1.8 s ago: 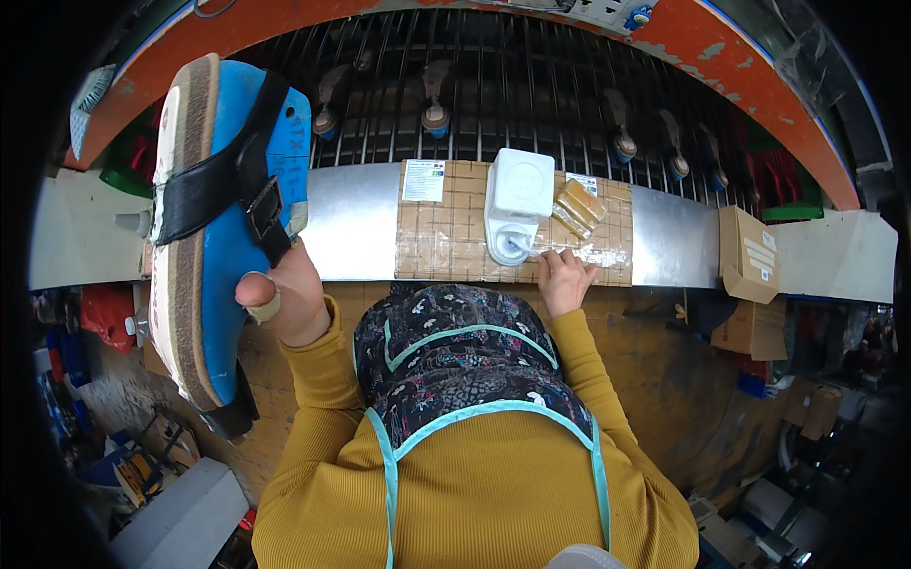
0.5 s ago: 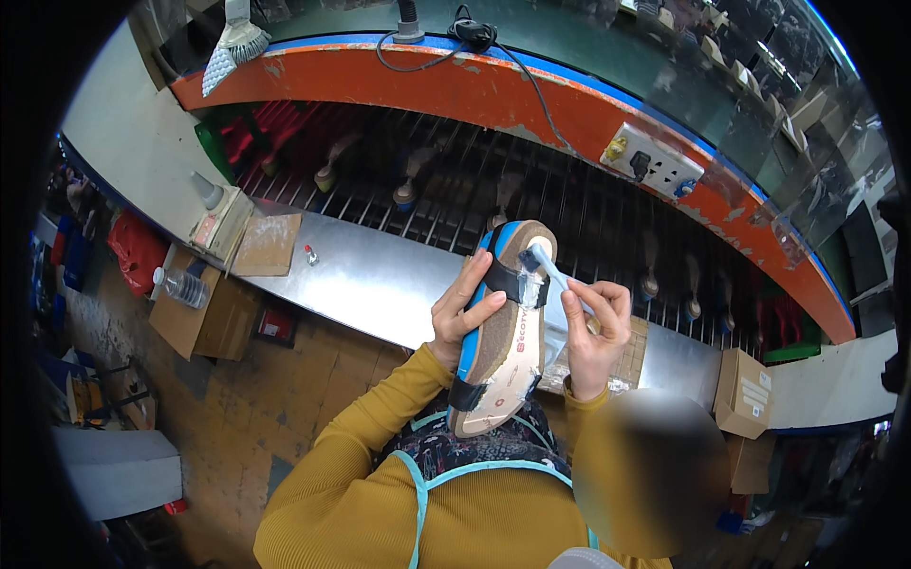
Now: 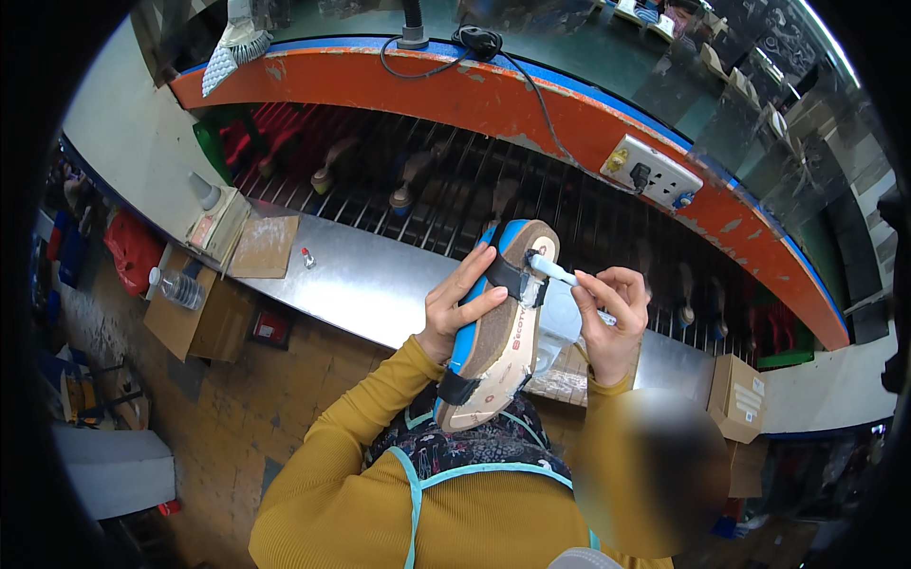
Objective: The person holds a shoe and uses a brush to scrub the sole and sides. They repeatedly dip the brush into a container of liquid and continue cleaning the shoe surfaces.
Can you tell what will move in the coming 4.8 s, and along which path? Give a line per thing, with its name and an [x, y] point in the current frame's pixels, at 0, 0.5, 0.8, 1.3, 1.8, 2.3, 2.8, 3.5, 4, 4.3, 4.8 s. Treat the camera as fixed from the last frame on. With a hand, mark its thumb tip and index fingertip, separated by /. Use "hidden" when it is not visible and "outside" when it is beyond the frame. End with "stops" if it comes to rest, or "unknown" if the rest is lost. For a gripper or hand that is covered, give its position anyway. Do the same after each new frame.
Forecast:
black-strapped sandal on blue last: [498, 324] [497, 331] [500, 336] [506, 340] [502, 321] [501, 316] [497, 305] [498, 292] [505, 285] [504, 285] [488, 290]
light blue toothbrush: [562, 275] [560, 292] [563, 299] [564, 315] [560, 327] [555, 305] [548, 302] [533, 337] [537, 337] [560, 299] [533, 332]
left hand: [505, 312]/[507, 293] [506, 319]/[507, 296] [511, 325]/[512, 303] [518, 329]/[519, 305] [514, 310]/[508, 285] [508, 301]/[512, 282] [500, 286]/[504, 270] [505, 274]/[504, 248] [508, 266]/[509, 234] [515, 275]/[507, 238] [491, 276]/[488, 249]
right hand: [571, 291]/[579, 273] [566, 304]/[574, 287] [570, 312]/[578, 296] [572, 326]/[581, 310] [571, 341]/[576, 326] [565, 327]/[578, 310] [557, 319]/[566, 302] [533, 347]/[548, 333] [544, 347]/[559, 334] [566, 321]/[574, 307] [544, 348]/[548, 334]

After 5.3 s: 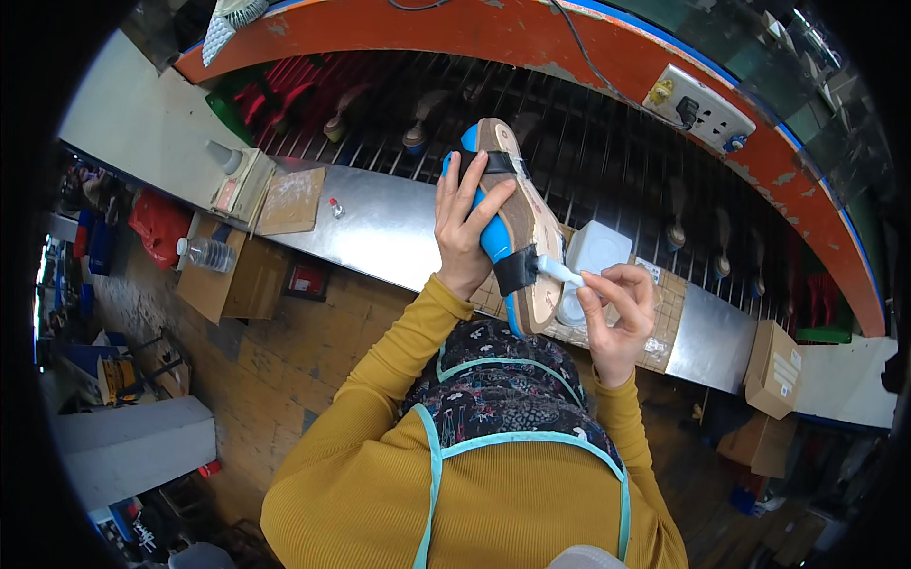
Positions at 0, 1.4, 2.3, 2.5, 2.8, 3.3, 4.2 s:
black-strapped sandal on blue last: [514, 225] [494, 213] [494, 227] [496, 225] [500, 233] [509, 236] [422, 251]
light blue toothbrush: [571, 277] [557, 303] [556, 284] [535, 309] [547, 306] [564, 299] [586, 325]
left hand: [517, 211]/[514, 182] [490, 198]/[474, 162] [527, 231]/[498, 173] [527, 234]/[501, 173] [547, 248]/[511, 176] [551, 242]/[522, 176] [387, 222]/[462, 198]
right hand: [576, 290]/[584, 273] [564, 308]/[578, 291] [561, 300]/[575, 282] [554, 313]/[562, 297] [555, 313]/[567, 297] [572, 311]/[585, 296] [596, 332]/[597, 331]

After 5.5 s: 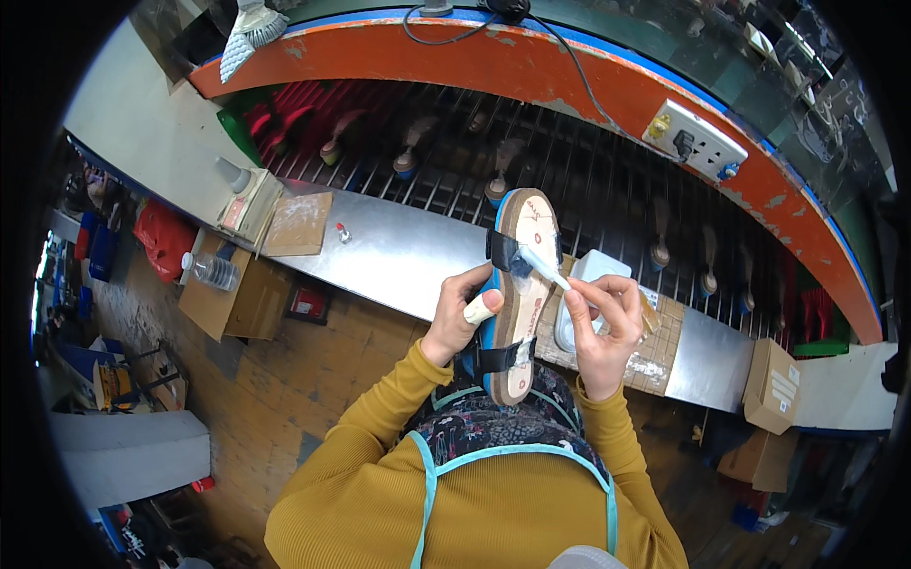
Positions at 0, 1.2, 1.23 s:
light blue toothbrush: [551, 273] [562, 253] [562, 251]
left hand: [501, 297]/[511, 276] [499, 237]/[533, 253] [500, 239]/[533, 254]
right hand: [565, 294]/[572, 280] [574, 275]/[582, 261] [575, 272]/[582, 259]

